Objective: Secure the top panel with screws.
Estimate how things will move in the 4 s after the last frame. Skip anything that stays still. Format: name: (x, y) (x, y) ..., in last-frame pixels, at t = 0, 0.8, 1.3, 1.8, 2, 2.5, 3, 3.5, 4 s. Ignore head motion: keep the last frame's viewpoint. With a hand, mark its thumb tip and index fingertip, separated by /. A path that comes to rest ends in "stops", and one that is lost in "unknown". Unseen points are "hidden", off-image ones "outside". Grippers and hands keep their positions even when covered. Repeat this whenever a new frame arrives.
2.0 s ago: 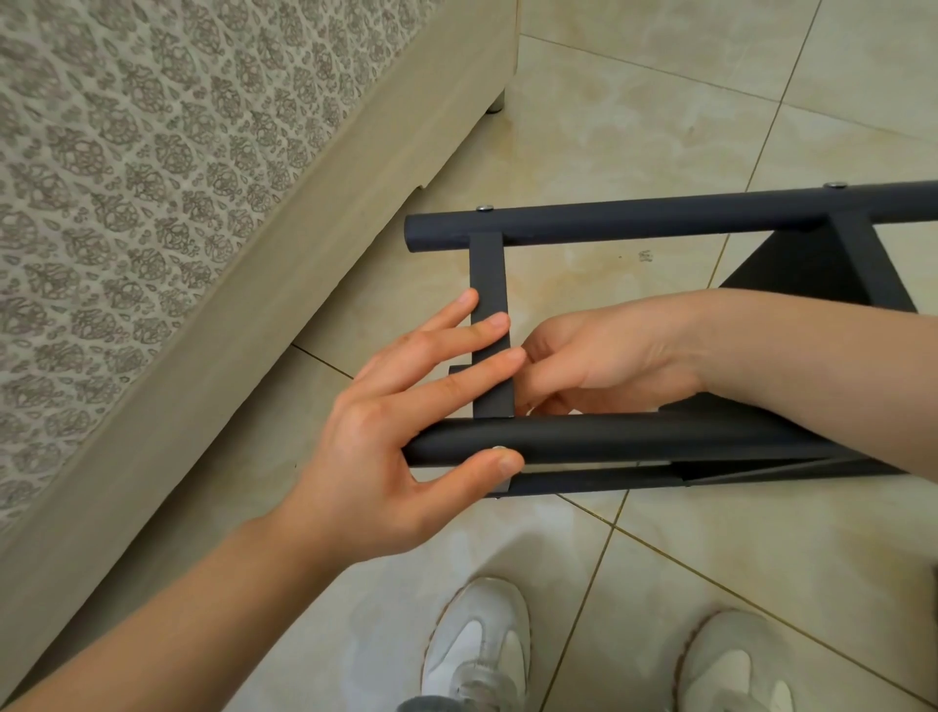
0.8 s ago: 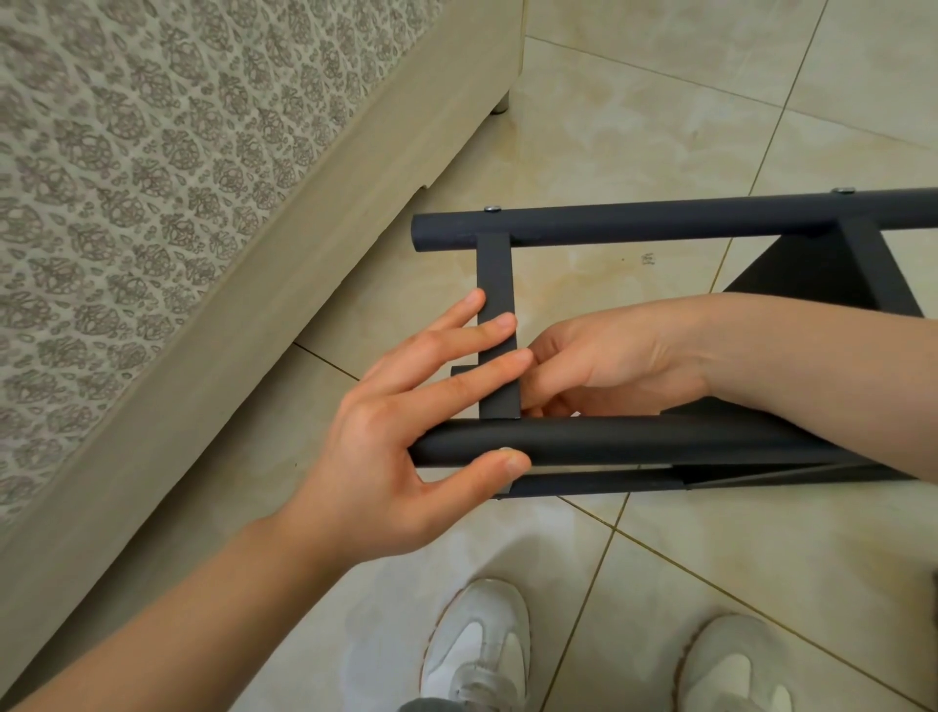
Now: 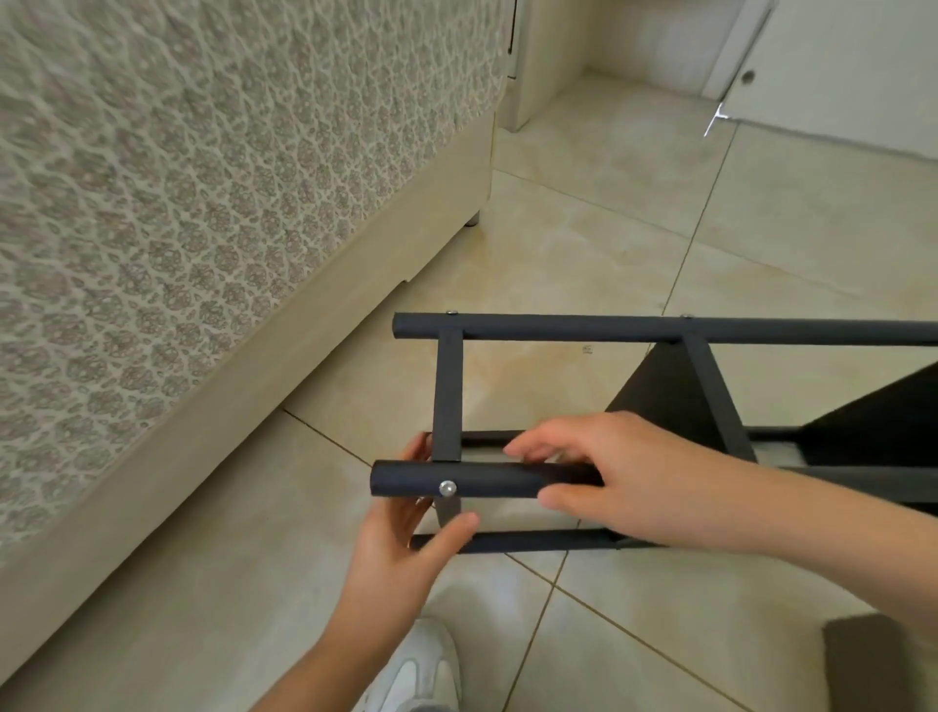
black three-tier shelf rack: (674, 426) (707, 406) (822, 324) outside outside outside outside outside outside
left hand: (484, 515)/(436, 443) (467, 467)/(453, 458) (586, 241)/(613, 155) unknown
right hand: (528, 487)/(490, 445) (577, 441)/(529, 414) (746, 240)/(736, 161) outside outside outside outside outside outside

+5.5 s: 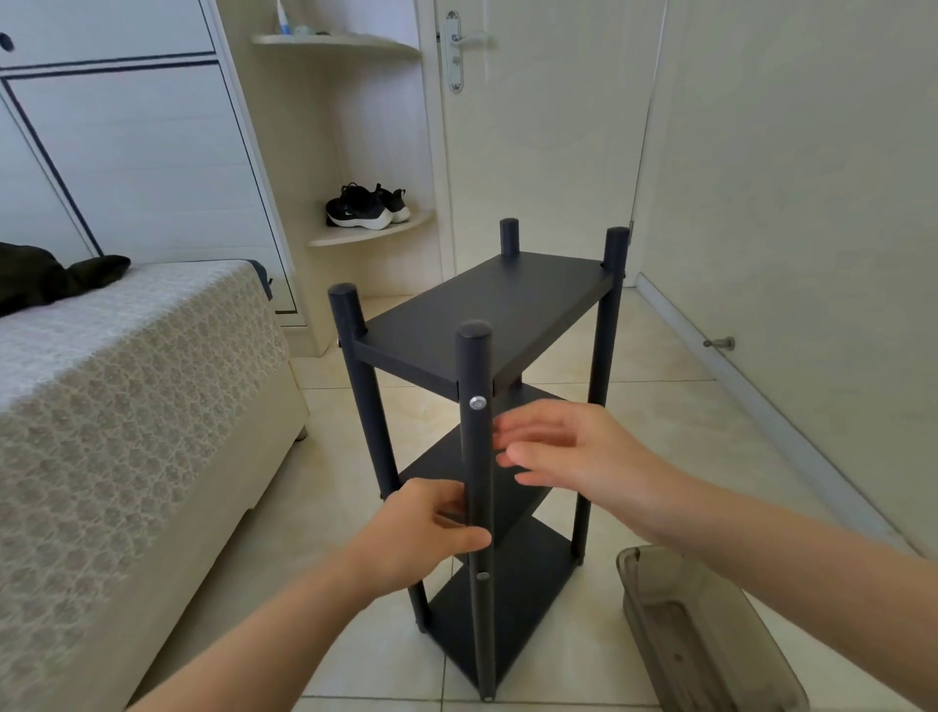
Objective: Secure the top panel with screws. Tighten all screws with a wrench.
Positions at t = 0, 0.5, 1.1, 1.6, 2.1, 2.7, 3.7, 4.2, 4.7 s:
black three-tier shelf rack: (491, 477) (504, 470) (530, 457) (531, 452) (545, 425) (534, 424) (547, 426) (548, 424) (565, 419)
left hand: (489, 530)/(497, 508) (501, 521)/(504, 513) (523, 452)/(517, 442) (517, 430)/(510, 443) (538, 402)/(549, 394) (538, 388)/(542, 384) (548, 384)/(551, 383) (552, 383)/(556, 385) (579, 388)/(577, 387)
right hand: (505, 450)/(488, 431) (482, 454)/(476, 433) (539, 367)/(526, 341) (537, 350)/(524, 327) (547, 322)/(542, 310) (669, 572)/(683, 577) (612, 646)/(609, 656) (615, 647)/(611, 652) (606, 640)/(609, 647)

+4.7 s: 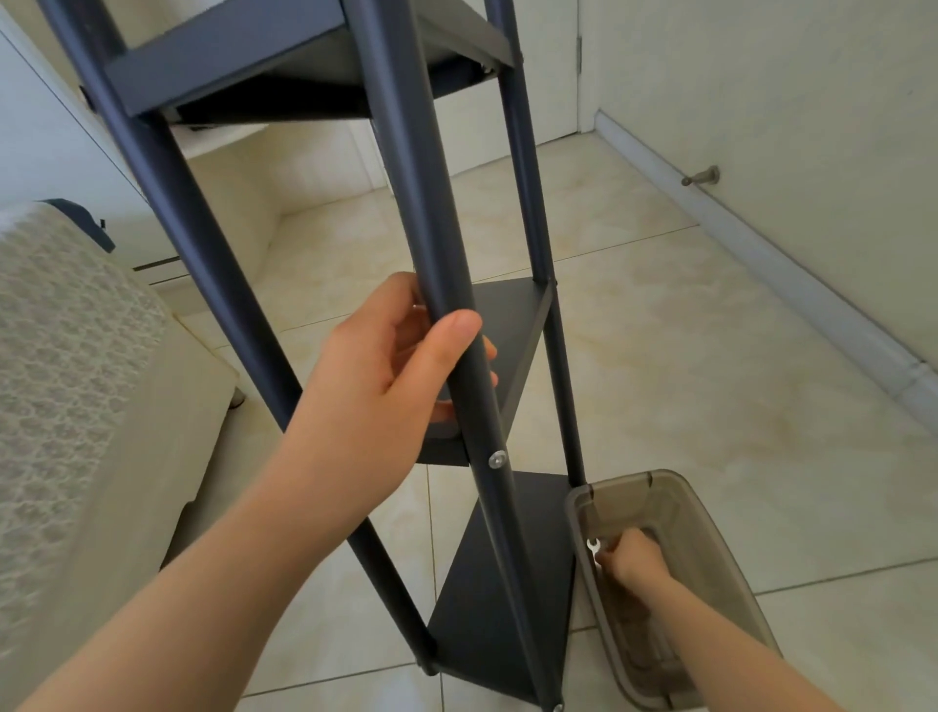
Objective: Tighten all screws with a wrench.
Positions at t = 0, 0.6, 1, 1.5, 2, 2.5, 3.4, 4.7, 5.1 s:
black three-tier shelf rack: (466, 374) (465, 369) (483, 365) (469, 372) (396, 388) (340, 414) (340, 481) (332, 444) (293, 470)
small silver wrench: (598, 558) (598, 558) (603, 542) (608, 520) (613, 406) (518, 296) (325, 198) (330, 229) (272, 241)
left hand: (475, 315)/(482, 305) (466, 309)/(477, 294) (481, 318)/(493, 301) (466, 325)/(480, 319) (371, 336)/(405, 320) (315, 339)/(351, 339) (272, 378)/(322, 373) (281, 358)/(202, 227) (218, 391)/(135, 248)
right hand: (606, 552)/(610, 559) (611, 554)/(609, 555) (607, 541)/(605, 548) (617, 518)/(616, 522) (621, 413)/(625, 423) (523, 293)/(514, 313) (353, 236)/(331, 272) (339, 254)/(324, 272) (292, 266)/(260, 272)

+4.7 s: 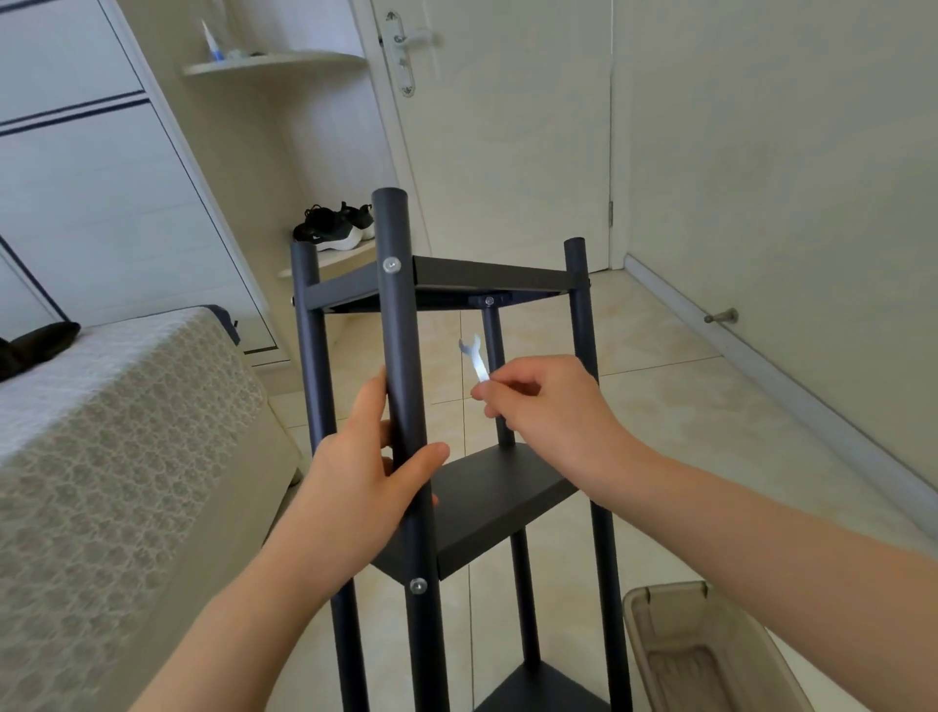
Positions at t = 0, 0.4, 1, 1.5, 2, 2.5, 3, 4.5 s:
black three-tier shelf rack: (469, 502) (443, 517) (424, 520) (438, 518) (449, 514) (450, 518) (439, 514) (424, 514)
small silver wrench: (479, 366) (445, 369) (426, 375) (414, 333) (418, 327) (414, 317) hidden (379, 319)
left hand: (444, 442)/(408, 360) (402, 459)/(374, 370) (395, 451)/(326, 333) (405, 455)/(343, 333) (422, 451)/(370, 329) (417, 457)/(361, 333) (406, 452)/(354, 332) (375, 458)/(331, 351)
right hand: (479, 380)/(467, 389) (448, 384)/(428, 386) (419, 391)/(417, 397) (422, 354)/(405, 362) (424, 347)/(409, 362) (421, 333)/(399, 342) (381, 329)/(369, 347) (371, 329)/(369, 362)

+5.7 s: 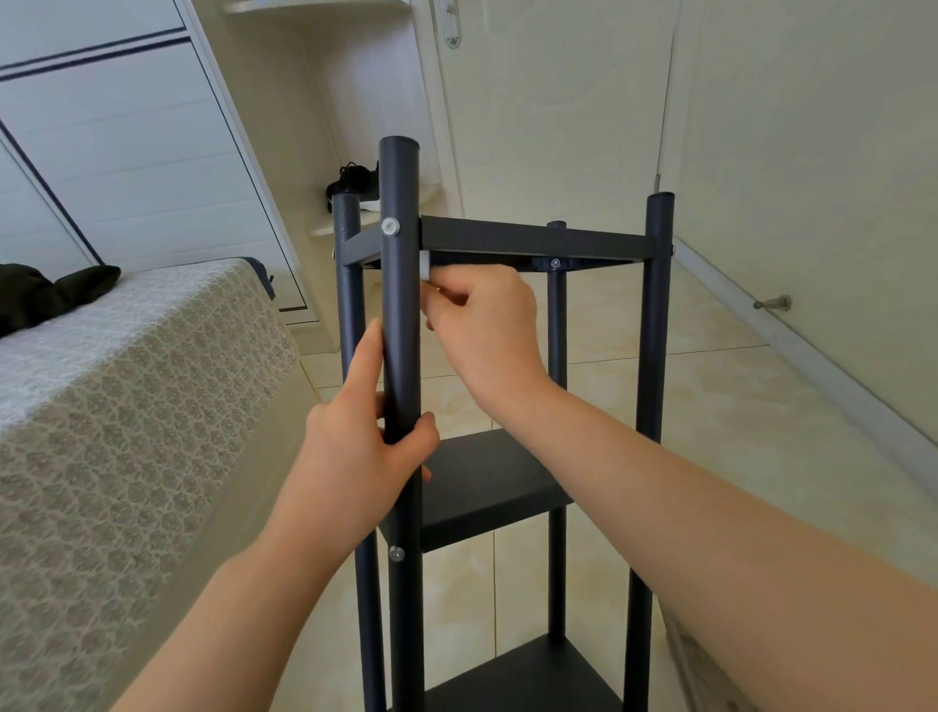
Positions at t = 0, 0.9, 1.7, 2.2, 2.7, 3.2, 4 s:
small silver wrench: (425, 266) (431, 278) (426, 276) (430, 270) (426, 267) (447, 275) (441, 275)
left hand: (430, 410)/(390, 299) (419, 415)/(371, 301) (422, 416)/(376, 299) (424, 418)/(381, 298) (425, 417)/(386, 295) (428, 414)/(388, 301) (443, 412)/(396, 293)
right hand: (420, 276)/(425, 322) (431, 298)/(446, 319) (432, 298)/(466, 334) (427, 285)/(436, 328) (420, 276)/(412, 310) (444, 290)/(434, 318) (433, 305)/(429, 317)

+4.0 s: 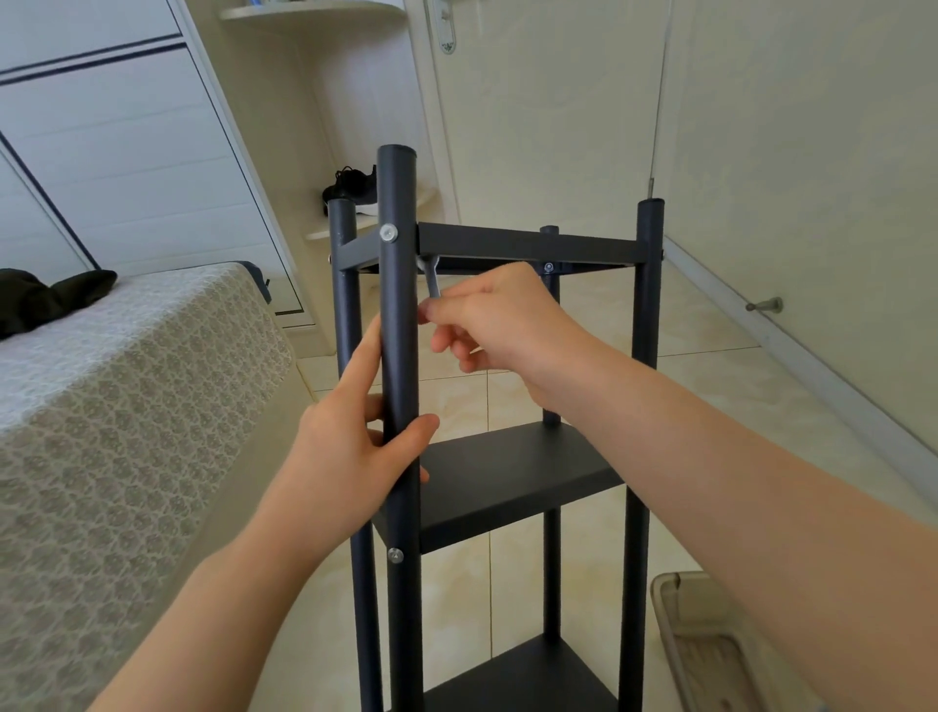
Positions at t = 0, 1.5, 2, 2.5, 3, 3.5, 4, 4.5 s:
black three-tier shelf rack: (491, 479) (491, 479) (513, 476) (511, 479) (498, 481) (508, 480) (525, 481) (499, 484)
small silver wrench: (432, 280) (440, 268) (468, 280) (459, 270) (436, 264) (450, 264) (586, 346) (649, 333)
left hand: (435, 414)/(388, 298) (419, 409)/(387, 299) (447, 405)/(411, 289) (450, 406)/(417, 288) (441, 409)/(404, 291) (451, 409)/(414, 288) (446, 410)/(397, 286) (408, 414)/(360, 302)
right hand: (425, 309)/(421, 322) (432, 279)/(431, 319) (455, 300)/(474, 343) (452, 281)/(467, 326) (429, 274)/(433, 310) (447, 280)/(444, 314) (585, 357)/(581, 379) (638, 355)/(639, 355)

